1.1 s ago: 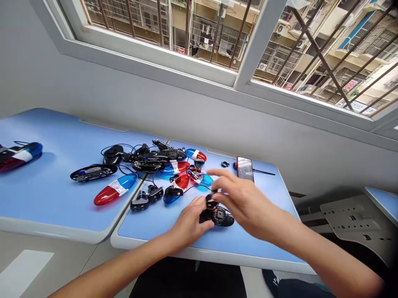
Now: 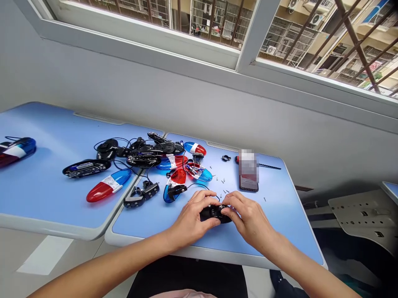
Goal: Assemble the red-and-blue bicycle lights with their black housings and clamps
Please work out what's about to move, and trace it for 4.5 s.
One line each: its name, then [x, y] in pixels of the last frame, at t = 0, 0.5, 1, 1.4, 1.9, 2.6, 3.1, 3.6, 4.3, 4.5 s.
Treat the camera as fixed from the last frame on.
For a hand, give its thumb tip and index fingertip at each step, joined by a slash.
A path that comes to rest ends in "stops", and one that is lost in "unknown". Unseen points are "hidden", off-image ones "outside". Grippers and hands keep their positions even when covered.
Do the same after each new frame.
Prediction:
small red-handled screwdriver: hidden hidden hidden hidden [353, 189] [262, 190] [258, 193] hidden hidden hidden
left hand: [217, 220]/[222, 206] [219, 215]/[223, 210] [219, 215]/[222, 214] [218, 216]/[222, 213] [217, 214]/[225, 211] [217, 215]/[223, 209] [218, 211]/[224, 207] stops
right hand: [225, 206]/[221, 207] [224, 207]/[220, 208] [235, 216]/[229, 208] outside/[393, 229] [364, 178]/[333, 170] [297, 176]/[265, 179] [270, 180]/[255, 185] [218, 163]/[219, 165] [211, 162]/[213, 158] [215, 164]/[217, 160]

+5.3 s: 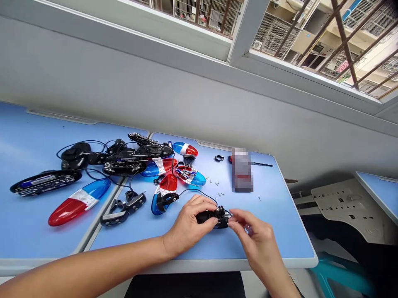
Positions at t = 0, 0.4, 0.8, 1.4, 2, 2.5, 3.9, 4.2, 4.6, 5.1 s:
left hand: [214, 218]/[220, 214] [213, 220]/[222, 216] [214, 218]/[223, 214] [214, 219]/[221, 216] [214, 217]/[222, 215] [214, 218]/[222, 216] [214, 221]/[221, 205] [214, 220]/[220, 205] [215, 222]/[221, 205] [215, 219]/[221, 213]
right hand: [232, 222]/[227, 218] [225, 218]/[222, 217] [228, 222]/[226, 222] [226, 223]/[218, 222] [222, 214]/[226, 211] [221, 212]/[221, 214] [226, 213]/[222, 215] [228, 212]/[225, 213] [226, 214]/[223, 215] [225, 213]/[222, 215]

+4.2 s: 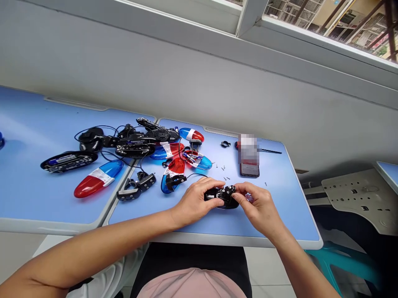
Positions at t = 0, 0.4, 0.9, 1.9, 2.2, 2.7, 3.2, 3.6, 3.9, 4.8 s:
small red-handled screwdriver: [248, 197] [246, 198] [245, 197] [244, 198] [244, 198] [244, 200] [244, 202] [249, 200] [268, 218] [258, 203]
left hand: [222, 201]/[228, 188] [222, 202]/[228, 188] [222, 199]/[228, 194] [223, 199]/[226, 195] [223, 199]/[225, 196] [223, 198]/[227, 191] [223, 202]/[227, 194] [222, 198]/[224, 197] stops
right hand: [235, 193]/[232, 194] [233, 195]/[230, 196] [232, 195]/[228, 196] [232, 194]/[227, 194] [231, 193]/[226, 194] [231, 194]/[228, 197] [230, 197]/[224, 197] [238, 192]/[232, 191] [296, 204]/[271, 209] [246, 192]/[253, 205]

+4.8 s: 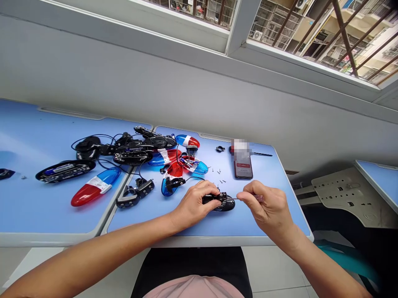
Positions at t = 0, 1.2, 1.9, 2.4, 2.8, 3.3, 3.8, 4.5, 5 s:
bicycle light with black housing and wired switch: [219, 203] [218, 202] [217, 203] [217, 203] [217, 202] [217, 202] [218, 200] [217, 186] [217, 184]
black ring clamp: [223, 198] [222, 195] [222, 197] [223, 197] [222, 196] [222, 194] [221, 193] [220, 182] [222, 180]
small red-handled screwdriver: [250, 199] [239, 194] [239, 193] [239, 194] [238, 192] [236, 192] [237, 192] [233, 178] [233, 177]
left hand: [218, 201]/[222, 198] [218, 202]/[221, 195] [218, 203]/[220, 200] [218, 200]/[222, 200] [218, 200]/[222, 200] [218, 199]/[222, 198] [219, 199]/[223, 195] [218, 191]/[220, 178] [218, 186]/[221, 179]
right hand: [240, 190]/[246, 202] [244, 194]/[252, 196] [241, 192]/[249, 192] [246, 192]/[258, 198] [244, 191]/[252, 193] [244, 190]/[246, 193] [247, 191]/[239, 194] [238, 175]/[235, 178] [244, 174]/[234, 179]

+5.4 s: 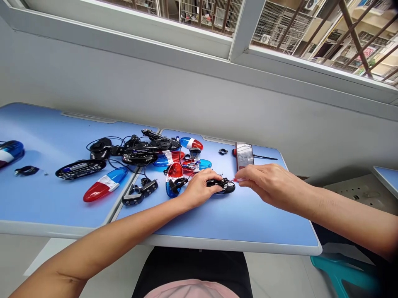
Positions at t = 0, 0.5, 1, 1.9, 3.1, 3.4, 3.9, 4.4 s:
black ring clamp: [224, 182] [224, 179] [223, 179] [224, 181] [224, 182] [225, 183] [223, 181] [216, 175]
small red-handled screwdriver: [236, 180] [240, 175] [235, 175] [234, 179] [233, 176] [235, 179] [237, 174] [263, 169]
left hand: [221, 188]/[225, 182] [221, 186]/[224, 180] [221, 186]/[223, 181] [220, 187]/[224, 182] [222, 194]/[224, 183] [222, 195]/[225, 184] [222, 193]/[224, 181] [220, 176]/[217, 179]
right hand: [243, 178]/[238, 182] [233, 173]/[250, 180] [236, 171]/[235, 172] [243, 176]/[246, 182] [248, 174]/[247, 179] [243, 175]/[245, 179] [252, 171]/[253, 177] [267, 171]/[268, 187]

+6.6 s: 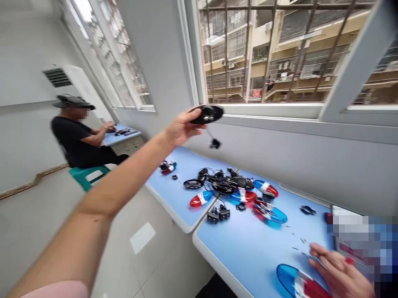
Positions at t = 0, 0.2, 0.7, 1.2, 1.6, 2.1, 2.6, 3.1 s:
bicycle light with black housing and wired switch: [206, 114] [176, 128] [169, 151] [171, 163] [170, 168] [179, 173] stops
small red-handled screwdriver: hidden [326, 257] [319, 261] [325, 261] [325, 265] [303, 250] [269, 227] outside
red-and-blue light cover with white band: [303, 285] [303, 285] [303, 285] [303, 285] [303, 285] [291, 263] [256, 239] [258, 238]
left hand: [198, 110]/[202, 108] [179, 128]/[177, 121] [173, 153]/[171, 146] [170, 167]/[171, 160] [172, 173]/[169, 163] [179, 182]/[175, 168] [215, 217]/[222, 201] [262, 211]/[271, 213]

